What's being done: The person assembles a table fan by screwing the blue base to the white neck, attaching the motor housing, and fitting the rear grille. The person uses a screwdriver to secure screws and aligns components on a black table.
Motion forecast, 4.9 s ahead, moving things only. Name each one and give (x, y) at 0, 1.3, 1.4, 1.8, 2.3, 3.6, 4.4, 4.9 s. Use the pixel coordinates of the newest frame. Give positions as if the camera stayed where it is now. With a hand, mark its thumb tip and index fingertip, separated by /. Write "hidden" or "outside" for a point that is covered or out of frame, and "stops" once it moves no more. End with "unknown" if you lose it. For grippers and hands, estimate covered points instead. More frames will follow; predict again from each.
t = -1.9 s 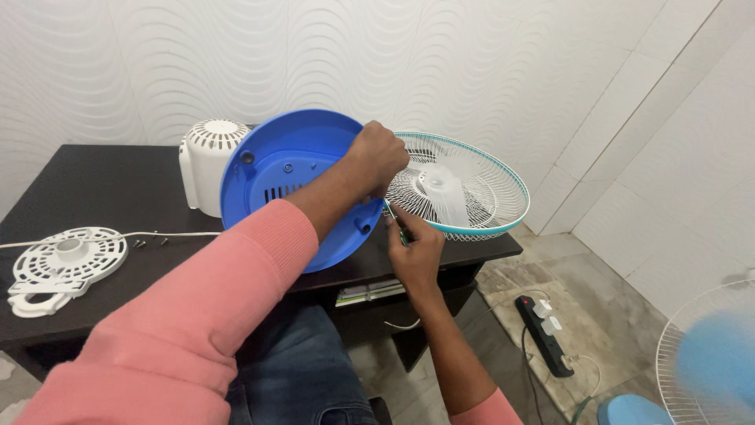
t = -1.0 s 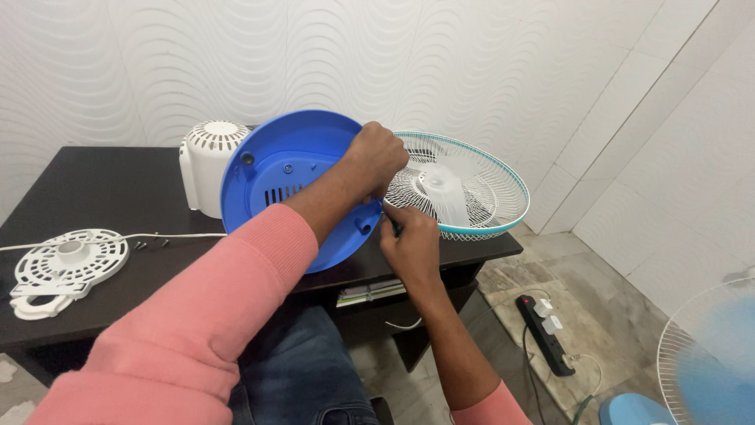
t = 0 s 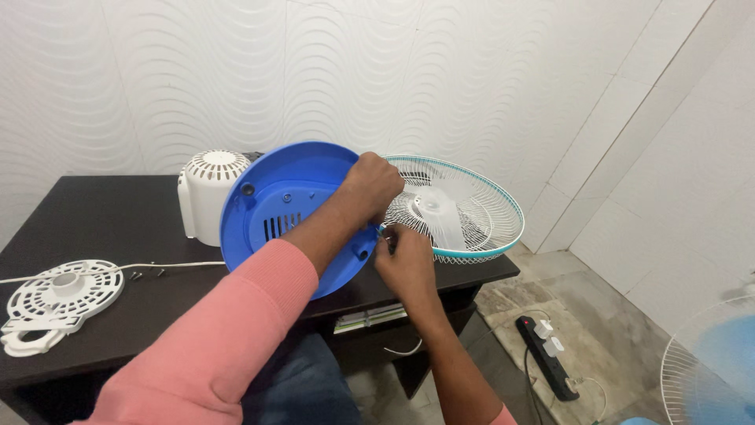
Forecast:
left hand: (371, 209)/(379, 196) (369, 216)/(376, 200) (369, 210)/(376, 198) (372, 210)/(378, 199) (373, 207)/(379, 199) (361, 214)/(372, 198) (358, 222)/(366, 195) (357, 224)/(363, 197)

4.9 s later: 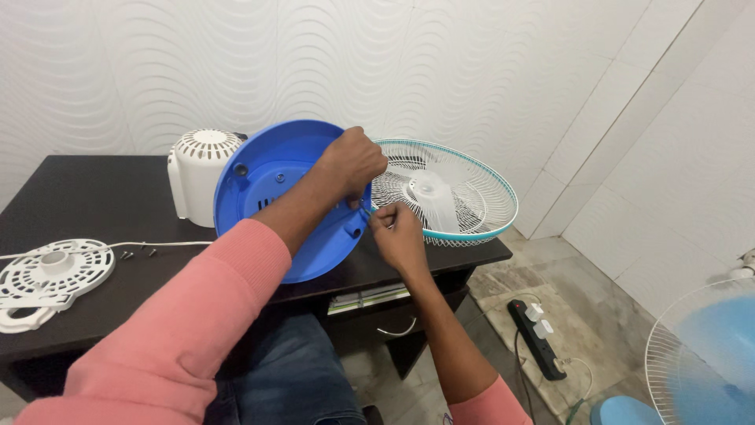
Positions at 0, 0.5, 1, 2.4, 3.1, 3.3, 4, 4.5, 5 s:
green-handled screwdriver: (383, 221) (387, 226) (383, 228) (377, 223) (373, 222) (376, 225) (367, 218) (375, 223) (380, 221)
left hand: (350, 207)/(356, 179) (350, 206)/(357, 178) (352, 200)/(361, 186) (350, 204)/(361, 188) (366, 190)/(366, 184) (349, 203)/(360, 189) (362, 189)/(364, 186) (352, 201)/(362, 188) (352, 186)/(382, 161)
right hand: (373, 217)/(378, 218) (378, 217)/(379, 210) (374, 220)/(375, 214) (370, 224)/(375, 218) (372, 219)/(366, 233) (374, 217)/(363, 226) (366, 224)/(372, 228) (374, 214)/(363, 224) (370, 220)/(376, 221)

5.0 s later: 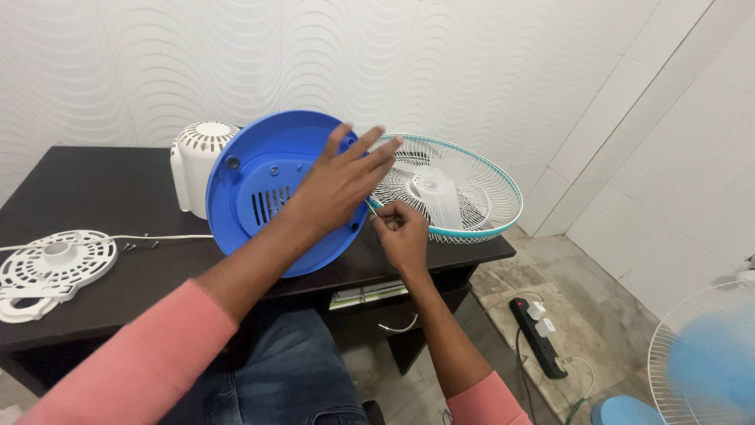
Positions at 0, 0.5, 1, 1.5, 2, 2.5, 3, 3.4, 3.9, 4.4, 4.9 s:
green-handled screwdriver: (382, 217) (385, 211) (383, 211) (380, 215) (374, 219) (374, 216) (364, 197) (364, 200) (366, 200) (367, 196) (373, 200)
left hand: (354, 182)/(384, 157) (284, 249)/(234, 206) (273, 245)/(260, 229) (272, 240)/(260, 228) (272, 241)/(259, 227) (272, 239)/(259, 224) (274, 242)/(263, 232) (273, 241)/(261, 230) (272, 242)/(259, 231) (274, 239)/(261, 231) (312, 218)/(311, 158)
right hand: (373, 217)/(378, 217) (375, 211)/(380, 209) (365, 208)/(371, 198) (377, 213)/(375, 205) (372, 217)/(371, 212) (373, 213)/(371, 204) (366, 211)/(374, 214) (362, 197)/(361, 208) (365, 208)/(368, 200) (365, 194)/(361, 205) (366, 204)/(370, 197)

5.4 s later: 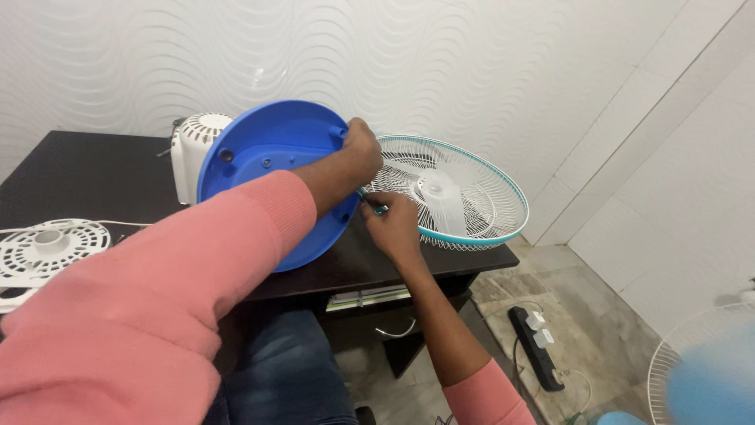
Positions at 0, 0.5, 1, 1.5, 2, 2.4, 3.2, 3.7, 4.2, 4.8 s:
blue round fan base: (281, 183) (276, 182) (269, 185) (299, 187) (283, 184) (262, 194) (265, 195) (267, 195) stops
green-handled screwdriver: (375, 205) (378, 205) (374, 201) (393, 183) (376, 175) (361, 181) (360, 184) (351, 169) (351, 167) (363, 181)
left hand: (356, 178)/(364, 165) (331, 186)/(351, 166) (326, 193)/(347, 162) (354, 170)/(352, 129) (341, 150)/(320, 112) (327, 174)/(311, 134) (329, 179)/(309, 137) (332, 178)/(309, 140) (331, 170)/(313, 139) (336, 180)/(316, 142)
right hand: (364, 207)/(368, 198) (365, 199)/(369, 191) (363, 197)/(366, 188) (382, 174)/(386, 164) (364, 166)/(369, 160) (349, 173)/(351, 166) (352, 177)/(354, 172) (348, 184)/(358, 191) (353, 168)/(341, 185) (358, 180)/(361, 174)

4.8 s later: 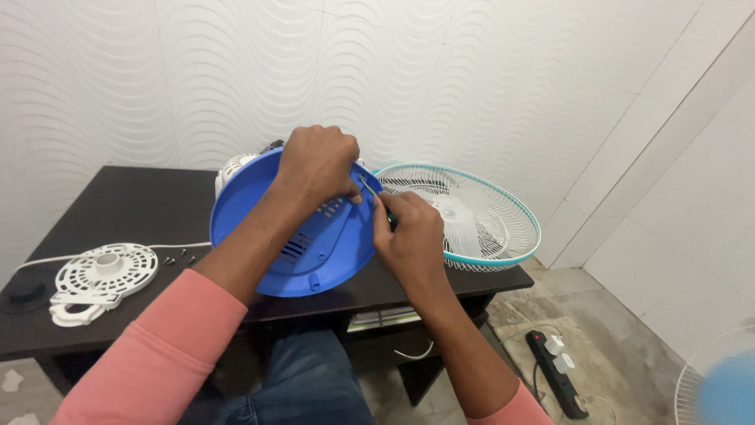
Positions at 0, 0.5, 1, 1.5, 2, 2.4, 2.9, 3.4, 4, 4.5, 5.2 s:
green-handled screwdriver: (380, 203) (382, 205) (370, 190) (380, 195) (375, 195) (373, 192) (383, 209) (377, 192) (378, 190) (377, 195) (386, 206)
left hand: (355, 203)/(337, 169) (355, 201)/(336, 168) (354, 203)/(335, 169) (355, 205)/(340, 170) (357, 204)/(342, 170) (359, 202)/(342, 169) (357, 199)/(341, 171) (360, 201)/(346, 167) (357, 186)/(351, 169) (357, 189)/(349, 168) (361, 200)/(346, 170)
right hand: (376, 202)/(378, 197) (376, 199)/(378, 196) (367, 200)/(372, 207) (381, 194)/(386, 192) (373, 207)/(379, 200) (374, 201)/(374, 212) (380, 201)/(367, 204) (375, 202)/(383, 212) (378, 189)/(370, 213) (376, 200)/(373, 202) (377, 199)/(379, 193)

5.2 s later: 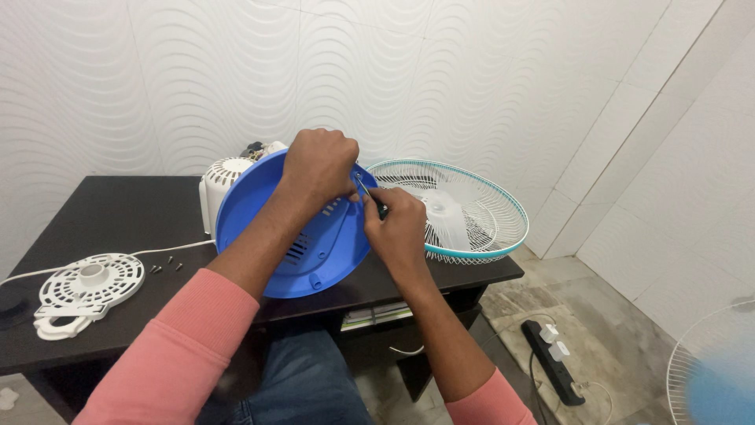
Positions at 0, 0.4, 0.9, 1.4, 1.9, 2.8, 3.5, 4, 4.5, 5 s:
green-handled screwdriver: (376, 202) (378, 202) (380, 202) (371, 190) (369, 189) (371, 187) (371, 204) (377, 198) (380, 194) (371, 183)
left hand: (352, 198)/(336, 168) (352, 198)/(336, 167) (351, 199)/(335, 168) (351, 200)/(334, 169) (351, 198)/(336, 168) (354, 197)/(340, 166) (349, 179)/(342, 166) (352, 195)/(340, 165) stops

